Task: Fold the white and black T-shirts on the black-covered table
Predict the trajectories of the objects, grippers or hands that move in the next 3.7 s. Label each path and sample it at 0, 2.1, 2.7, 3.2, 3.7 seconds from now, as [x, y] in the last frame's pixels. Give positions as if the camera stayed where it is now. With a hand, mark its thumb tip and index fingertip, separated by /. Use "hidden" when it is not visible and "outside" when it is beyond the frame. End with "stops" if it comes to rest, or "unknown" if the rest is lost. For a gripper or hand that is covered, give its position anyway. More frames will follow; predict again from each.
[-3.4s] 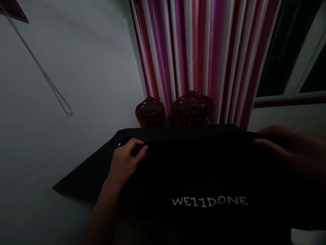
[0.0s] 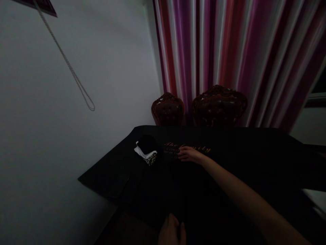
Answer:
black T-shirt with WE11DONE lettering: [214, 201] [212, 197] [207, 201] [214, 207] [219, 197]
right hand: [181, 152]/[180, 151] [213, 165]/[214, 158] outside/[228, 236] [248, 225]/[239, 213] [242, 202]/[239, 195]

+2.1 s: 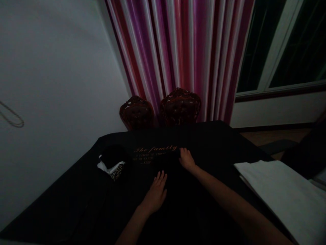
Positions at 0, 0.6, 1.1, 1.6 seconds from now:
black T-shirt with WE11DONE lettering: [176, 197] [172, 203] [177, 208] [181, 196]
left hand: [163, 193]/[166, 177] outside/[169, 240] [157, 219]/[155, 210] [171, 188]/[168, 190]
right hand: [175, 166]/[176, 159] outside/[188, 232] [201, 215]/[195, 206] [198, 193]/[196, 188]

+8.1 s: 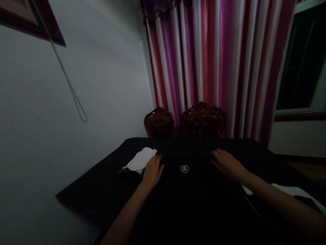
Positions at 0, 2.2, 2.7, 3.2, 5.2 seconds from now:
black T-shirt with heart logo: [188, 197] [205, 204] [192, 204] [189, 208] [194, 229]
right hand: [212, 162]/[211, 158] [201, 148]/[201, 148] [168, 155]/[169, 155] [173, 174]/[177, 165] unknown

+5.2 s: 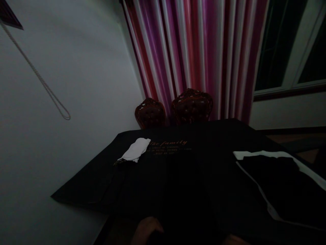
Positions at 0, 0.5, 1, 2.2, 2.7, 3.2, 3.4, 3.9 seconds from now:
black T-shirt with heart logo: [187, 197] [183, 186] [226, 163] hidden [270, 171] stops
white printed T-shirt: [136, 150] [136, 150] [136, 150] [137, 149] [143, 140] [190, 182] [194, 179] [207, 182]
left hand: [163, 236]/[165, 232] [168, 159]/[166, 168] [206, 146]/[200, 141] [140, 161]/[140, 155] [141, 140]/[143, 140] [191, 177]/[183, 171] [189, 166]/[183, 163] [184, 177]/[187, 171]

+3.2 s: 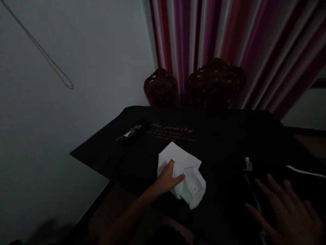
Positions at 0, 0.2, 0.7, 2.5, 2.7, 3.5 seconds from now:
white printed T-shirt: [182, 175] [187, 174] [200, 188] [157, 154] [183, 148] [188, 174]
left hand: [182, 175]/[177, 165] [181, 168]/[178, 159] [172, 180]/[177, 175] [81, 96]/[80, 96] [134, 93]/[131, 97] [167, 141]/[166, 134]

